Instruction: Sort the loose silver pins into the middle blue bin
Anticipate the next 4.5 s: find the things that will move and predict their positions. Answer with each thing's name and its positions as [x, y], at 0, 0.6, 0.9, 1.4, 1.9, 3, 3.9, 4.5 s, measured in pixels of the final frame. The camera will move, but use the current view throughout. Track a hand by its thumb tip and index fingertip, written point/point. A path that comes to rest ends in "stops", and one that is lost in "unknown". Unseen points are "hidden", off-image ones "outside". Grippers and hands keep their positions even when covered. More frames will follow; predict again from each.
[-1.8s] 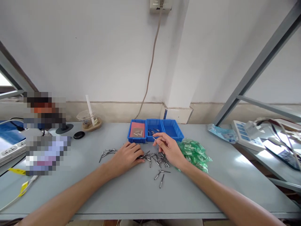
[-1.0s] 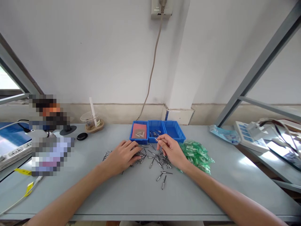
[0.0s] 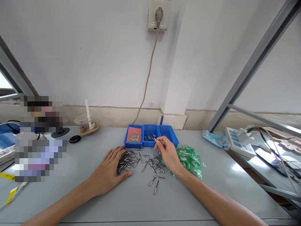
pile of silver pins: [136, 161] [142, 163] [146, 163] [144, 164] [142, 163] [141, 165] [139, 163] [139, 163]
left hand: [129, 173]/[128, 152] [140, 176]/[139, 154] [146, 175]/[146, 154] [144, 171]/[144, 157] [142, 168]/[142, 161] [143, 177]/[146, 159] [141, 170]/[142, 161] [140, 164]/[140, 162]
right hand: [157, 140]/[156, 142] [156, 141]/[155, 144] [156, 141]/[154, 144] [155, 140]/[154, 145] [155, 140]/[154, 145] [153, 143]/[151, 146] [152, 143]/[151, 146] [153, 141]/[151, 144]

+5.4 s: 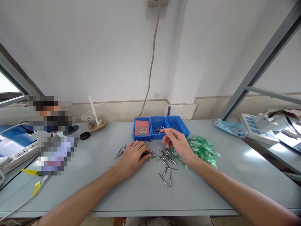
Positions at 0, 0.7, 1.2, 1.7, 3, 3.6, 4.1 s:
pile of silver pins: [150, 155] [143, 159] [147, 158] [152, 152] stops
silver pin: hidden hidden hidden [156, 148] [161, 139] [169, 135] [165, 133]
left hand: [151, 155]/[149, 154] [134, 166]/[128, 144] [155, 174]/[146, 146] [159, 163]/[154, 147] [153, 158]/[153, 148] stops
right hand: [166, 129]/[161, 133] [162, 176]/[163, 145] [151, 159]/[154, 149] [158, 147]/[159, 149] [166, 135]/[172, 141] [169, 131]/[171, 136] [166, 132]/[161, 133]

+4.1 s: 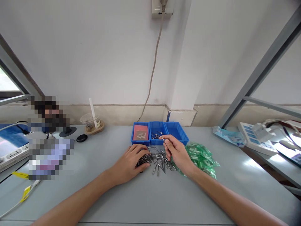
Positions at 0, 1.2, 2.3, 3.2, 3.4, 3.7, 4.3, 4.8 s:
right hand: [165, 139]/[160, 139] [161, 143]/[160, 147] [156, 155]/[156, 157] [156, 151]/[155, 153] [153, 157]/[153, 159] [151, 159]/[152, 160] [153, 156]/[151, 159] [153, 157]/[153, 160]

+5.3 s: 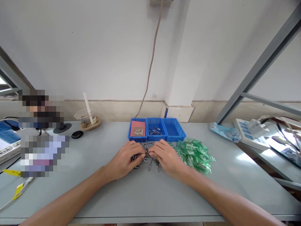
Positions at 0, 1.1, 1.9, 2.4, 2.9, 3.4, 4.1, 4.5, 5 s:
silver pin: [147, 153] [147, 153] [147, 154] [152, 145] [156, 143] [157, 140] [160, 135] [155, 139] [157, 135]
left hand: [144, 155]/[145, 158] [143, 155]/[144, 159] [144, 155]/[144, 158] [142, 150]/[142, 153] [141, 147]/[136, 154] [141, 147]/[137, 153] [139, 146]/[138, 152] [140, 148]/[135, 155] [140, 147]/[135, 155]
right hand: [152, 152]/[150, 156] [151, 153]/[149, 154] [151, 154]/[149, 156] [156, 145]/[156, 147] [157, 141]/[168, 151] [158, 139]/[158, 141] [162, 134]/[162, 140] [158, 141]/[160, 142] [159, 137]/[158, 139]

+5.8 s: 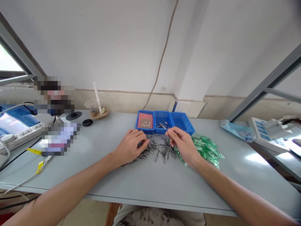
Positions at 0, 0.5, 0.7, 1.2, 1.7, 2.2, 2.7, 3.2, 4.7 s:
left hand: [148, 139]/[145, 144] [148, 140]/[144, 145] [149, 140]/[144, 145] [149, 141]/[144, 146] [150, 141]/[142, 148] [149, 140]/[150, 142] [150, 143]/[148, 145] [150, 143]/[149, 144] [156, 156]/[159, 138]
right hand: [168, 129]/[167, 136] [170, 130]/[169, 134] [167, 133]/[170, 135] [170, 129]/[171, 136] [171, 127]/[170, 134] [162, 142]/[159, 138] [164, 142]/[164, 144] [163, 143]/[164, 145] [166, 137]/[164, 140]

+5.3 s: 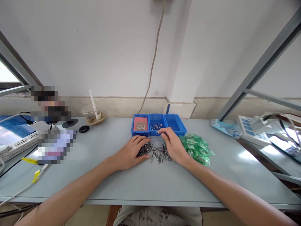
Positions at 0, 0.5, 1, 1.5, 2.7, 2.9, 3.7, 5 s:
silver pin: hidden hidden hidden hidden [154, 140] [157, 134] [157, 133] [158, 131]
left hand: [150, 156]/[153, 141] [149, 156]/[152, 142] [149, 156]/[151, 146] [149, 156]/[148, 149] [149, 155]/[153, 144] [149, 155]/[153, 148] [148, 154]/[149, 149] [148, 151]/[146, 149]
right hand: [164, 133]/[159, 133] [163, 133]/[161, 135] [159, 135]/[164, 138] [163, 132]/[160, 135] [157, 140]/[156, 144] [160, 135]/[159, 139] [158, 136]/[160, 136] [160, 132]/[162, 137]

